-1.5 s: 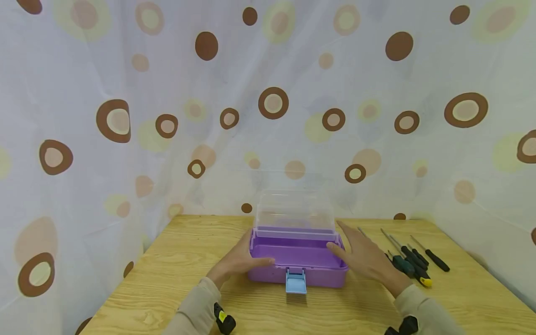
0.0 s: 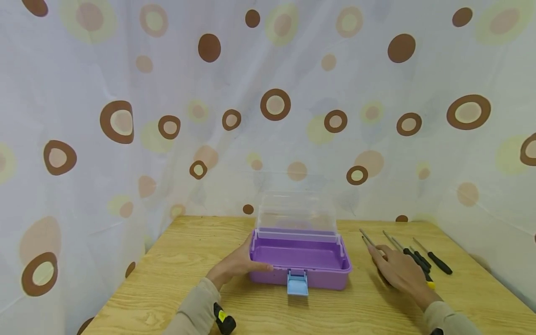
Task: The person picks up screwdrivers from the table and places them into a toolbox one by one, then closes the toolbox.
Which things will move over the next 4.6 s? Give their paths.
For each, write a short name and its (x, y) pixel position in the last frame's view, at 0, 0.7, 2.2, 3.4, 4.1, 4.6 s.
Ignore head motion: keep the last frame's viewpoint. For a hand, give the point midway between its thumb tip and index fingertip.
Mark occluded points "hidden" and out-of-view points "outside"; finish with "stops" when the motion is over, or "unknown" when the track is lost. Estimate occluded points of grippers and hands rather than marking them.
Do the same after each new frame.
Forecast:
orange and black screwdriver: (370, 249) (378, 260) (378, 256) (382, 237) (372, 230) (359, 229)
right hand: (373, 244) (375, 261) (383, 258) (393, 235) (384, 229) (372, 227)

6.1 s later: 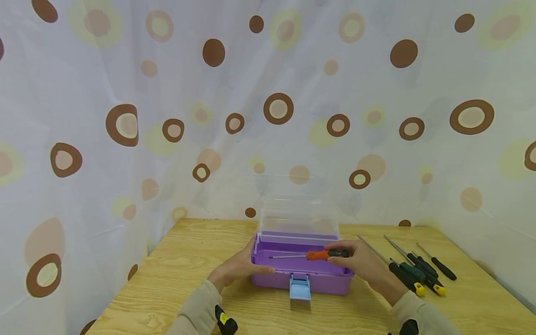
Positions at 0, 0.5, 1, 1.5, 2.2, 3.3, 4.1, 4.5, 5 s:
orange and black screwdriver: (315, 255) (315, 268) (319, 269) stops
right hand: (330, 250) (326, 256) (330, 249) (335, 245) (342, 241) (371, 239) (395, 250) (399, 257) (402, 270)

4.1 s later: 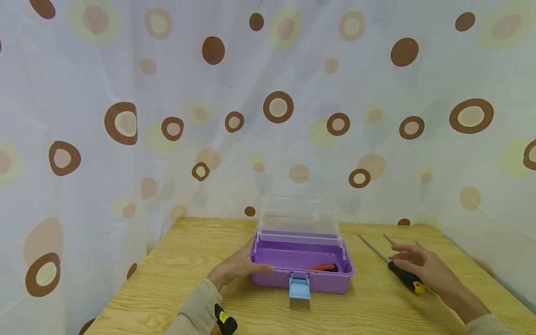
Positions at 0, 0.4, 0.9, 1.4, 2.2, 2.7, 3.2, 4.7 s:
long black screwdriver with yellow end: (392, 266) (392, 266) (392, 266) (393, 266) (395, 259) (398, 252) (399, 252) (401, 234)
right hand: (394, 249) (399, 255) (401, 269) (404, 276) (409, 263) (419, 253) (422, 252) (426, 240)

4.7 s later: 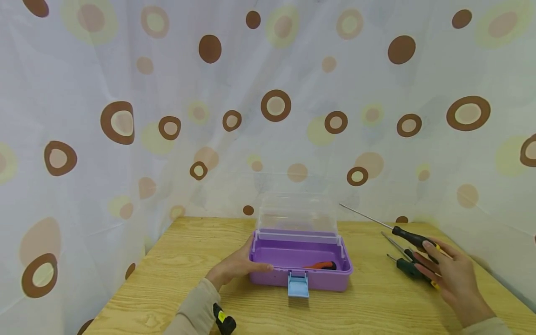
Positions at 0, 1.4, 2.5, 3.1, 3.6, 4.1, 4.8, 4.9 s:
long black screwdriver with yellow end: (399, 232) (348, 236) (315, 258) hidden hidden hidden hidden hidden
right hand: (424, 237) (376, 233) (337, 243) (342, 234) (345, 234) (350, 236) (364, 235) (366, 235)

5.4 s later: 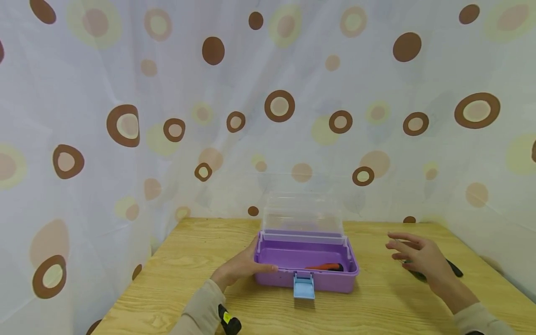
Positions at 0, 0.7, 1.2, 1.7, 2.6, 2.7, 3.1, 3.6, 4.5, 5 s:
stubby dark green screwdriver: (416, 273) (416, 273) (416, 273) (416, 273) (412, 267) (413, 267) (412, 266) (412, 257) (402, 246) (393, 245)
right hand: (388, 235) (403, 239) (412, 243) (414, 252) (412, 263) (412, 263) (412, 261) (412, 250) (405, 240) (396, 237)

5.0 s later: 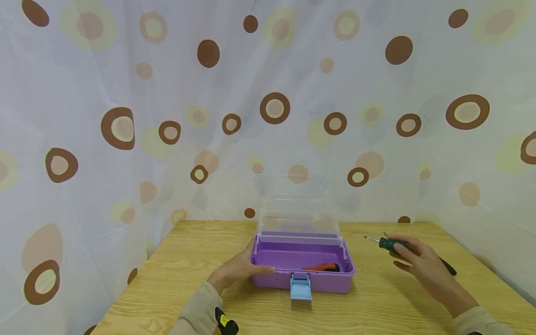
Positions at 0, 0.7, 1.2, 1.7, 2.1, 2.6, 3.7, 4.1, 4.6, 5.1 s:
stubby dark green screwdriver: (388, 244) (373, 246) (355, 245) (338, 245) (331, 248) (327, 249) (320, 253) stops
right hand: (391, 237) (378, 238) (360, 237) (342, 238) (335, 242) (330, 243) (338, 234) (341, 234) (343, 233) (355, 234)

